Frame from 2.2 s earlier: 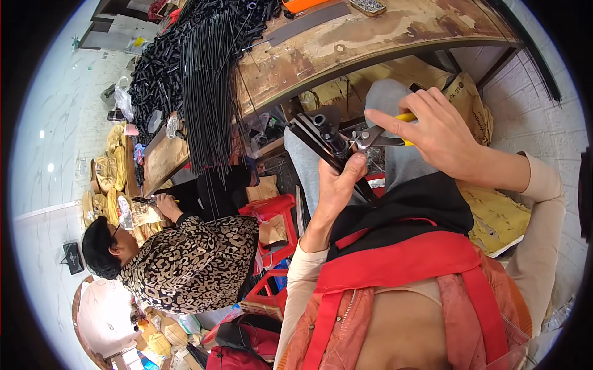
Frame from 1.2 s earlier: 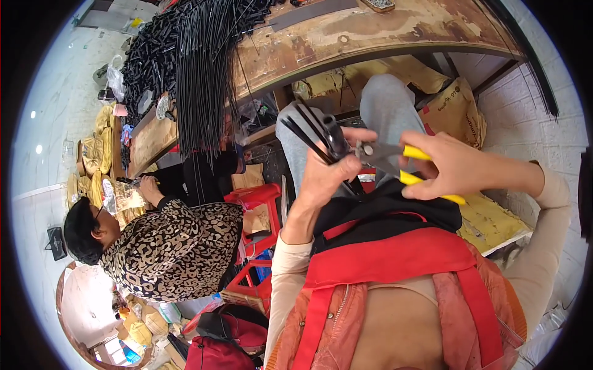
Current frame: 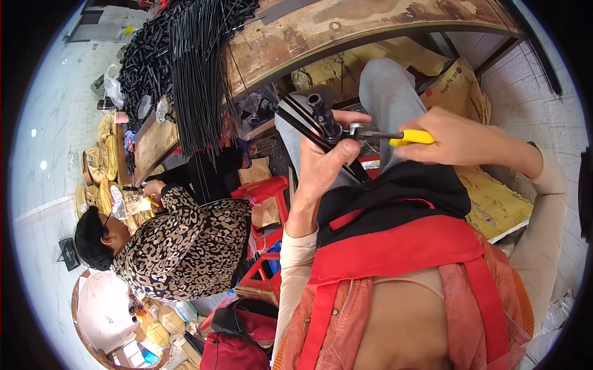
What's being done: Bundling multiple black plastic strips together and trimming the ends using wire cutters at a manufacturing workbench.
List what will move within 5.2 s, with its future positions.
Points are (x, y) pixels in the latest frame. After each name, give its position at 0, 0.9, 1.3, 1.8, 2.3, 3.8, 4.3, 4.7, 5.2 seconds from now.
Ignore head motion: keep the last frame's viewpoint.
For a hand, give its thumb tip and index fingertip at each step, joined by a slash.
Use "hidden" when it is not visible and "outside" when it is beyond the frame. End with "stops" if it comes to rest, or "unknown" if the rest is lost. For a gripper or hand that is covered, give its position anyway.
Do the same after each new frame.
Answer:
yellow-handled wire cutters: (391, 136) (396, 140) (396, 144) outside outside (369, 88) (360, 92) (392, 138) (397, 140)
bundle of black strips: (327, 139) (330, 141) (332, 139) (324, 96) hidden (312, 136) (311, 133) (325, 139) (326, 144)
left hand: (357, 143)/(357, 116) (361, 154)/(356, 137) (360, 148)/(354, 130) (321, 82)/(339, 79) unknown
right hand: (402, 156)/(409, 149) (404, 149)/(416, 158) (402, 151)/(410, 151) outside outside (331, 119)/(333, 123) (354, 117)/(363, 110) (393, 150)/(385, 143) (398, 151)/(395, 152)

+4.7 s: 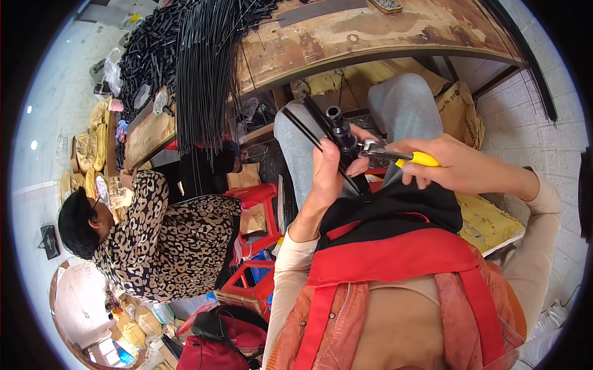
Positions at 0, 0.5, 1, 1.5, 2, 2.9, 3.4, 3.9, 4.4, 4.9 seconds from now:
yellow-handled wire cutters: (398, 155) (404, 158) (408, 142) (388, 94) (442, 27) stops
bundle of black strips: (341, 151) (342, 157) (344, 146) (344, 109) (256, 110) (398, 148) (369, 157) (367, 154) (372, 156) (370, 162)
left hand: (318, 140)/(369, 142) (323, 149)/(374, 148) (326, 137)/(375, 130) (327, 88)/(357, 89) (216, 109)/(258, 84) (374, 132)/(382, 128) (361, 138)/(361, 130) (359, 149)/(356, 133) (369, 148)/(357, 143) (370, 160)/(367, 147)
right hand: (406, 167)/(396, 160) (413, 169)/(406, 169) (418, 158)/(411, 154) (401, 109)/(396, 97) (407, 90)/(401, 81) (417, 158)/(419, 123) (370, 164)/(374, 142) (366, 152)/(372, 138) (378, 159)/(388, 136) (385, 161)/(392, 139)

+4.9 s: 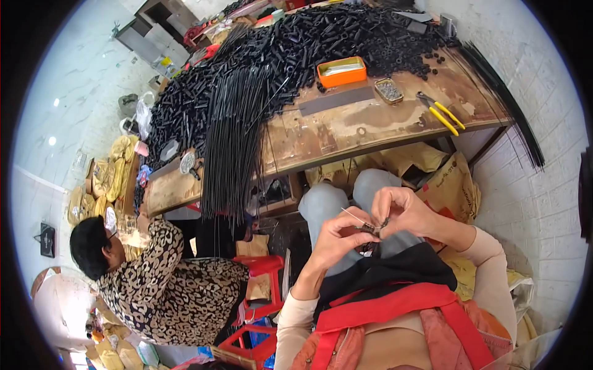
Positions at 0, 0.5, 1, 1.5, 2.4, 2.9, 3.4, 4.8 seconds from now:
bundle of black strips: (371, 240) (346, 214) (336, 211) (363, 229) (382, 236) (383, 238) (402, 237) (350, 225)
small black plastic cap: hidden hidden (311, 97) (372, 179) (395, 197) (394, 203) (417, 205) (324, 188)
left hand: (371, 239)/(369, 228) (342, 203)/(341, 197) (335, 204)/(333, 198) (372, 215)/(376, 187) (391, 221)/(394, 200) (392, 222)/(390, 206) (405, 221)/(407, 211) (340, 199)/(321, 175)
right hand: (382, 239)/(388, 221) (340, 124)/(339, 125) (317, 101)/(313, 97) (386, 180)/(374, 173) (402, 194)/(398, 189) (404, 207)/(403, 198) (426, 219)/(426, 206) (353, 226)/(348, 218)

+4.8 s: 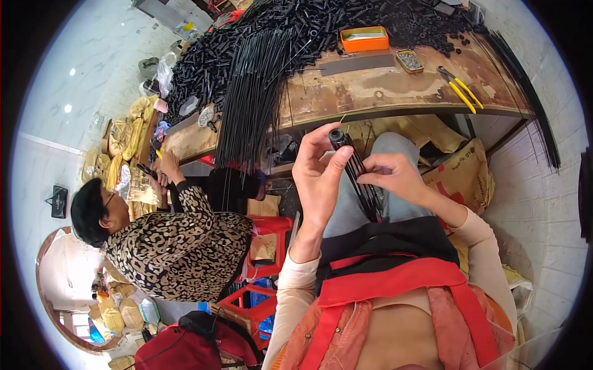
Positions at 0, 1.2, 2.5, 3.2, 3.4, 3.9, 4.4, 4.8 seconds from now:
left hand: (352, 150)/(335, 125) (345, 155)/(342, 131) (333, 151)/(338, 127) (328, 149)/(334, 128) stops

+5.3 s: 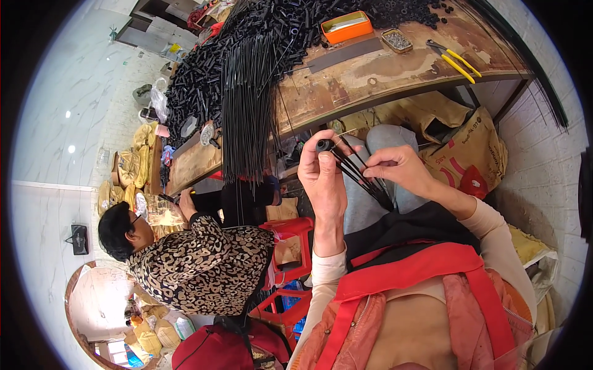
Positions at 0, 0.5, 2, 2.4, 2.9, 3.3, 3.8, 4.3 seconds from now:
yellow-handled wire cutters: (452, 59) (452, 59) (452, 59) (452, 59) (452, 59) (452, 59) (452, 59) (449, 44)
bundle of black strips: (359, 174) (360, 175) (362, 177) (362, 172) (354, 174) (356, 177) (349, 159) (381, 137)
small black plastic cap: (323, 145) (324, 145) (335, 146) (334, 138) (323, 142) (324, 144) (314, 134) (373, 122)
left hand: (325, 156)/(331, 132) (326, 156)/(329, 132) (349, 156)/(338, 134) (350, 147)/(339, 126) (331, 147)/(329, 137) (331, 149)/(330, 138) (331, 134)/(323, 117) (388, 124)/(385, 122)
right hand: (369, 174)/(364, 172) (371, 174)/(367, 173) (367, 184)/(367, 177) (365, 178)/(364, 171) (357, 179)/(359, 172) (356, 181)/(357, 173) (384, 158)/(391, 153) (451, 57)/(458, 52)

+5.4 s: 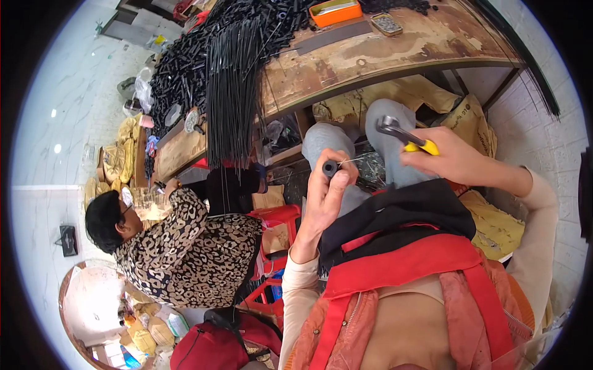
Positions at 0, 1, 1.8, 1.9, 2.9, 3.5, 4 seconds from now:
yellow-handled wire cutters: (408, 139) (414, 173) (389, 143) (396, 149) (413, 168) (404, 160) (374, 55)
bundle of black strips: (341, 181) (364, 179) (348, 155) (354, 158) (376, 178) (361, 172) (356, 140)
small black plastic cap: (330, 168) (368, 171) (345, 146) (350, 149) (360, 165) (347, 168) (334, 127)
left hand: (353, 172)/(353, 165) (385, 182)/(386, 155) (361, 153)/(367, 133) (364, 155)/(370, 135) (380, 174)/(382, 159) (363, 167)/(366, 160) (346, 123)/(355, 122)
right hand: (406, 163)/(411, 164) (425, 205)/(417, 181) (422, 178)/(410, 162) (424, 188)/(415, 172) (421, 182)/(423, 182) (412, 169)/(412, 158) (395, 62)/(391, 58)

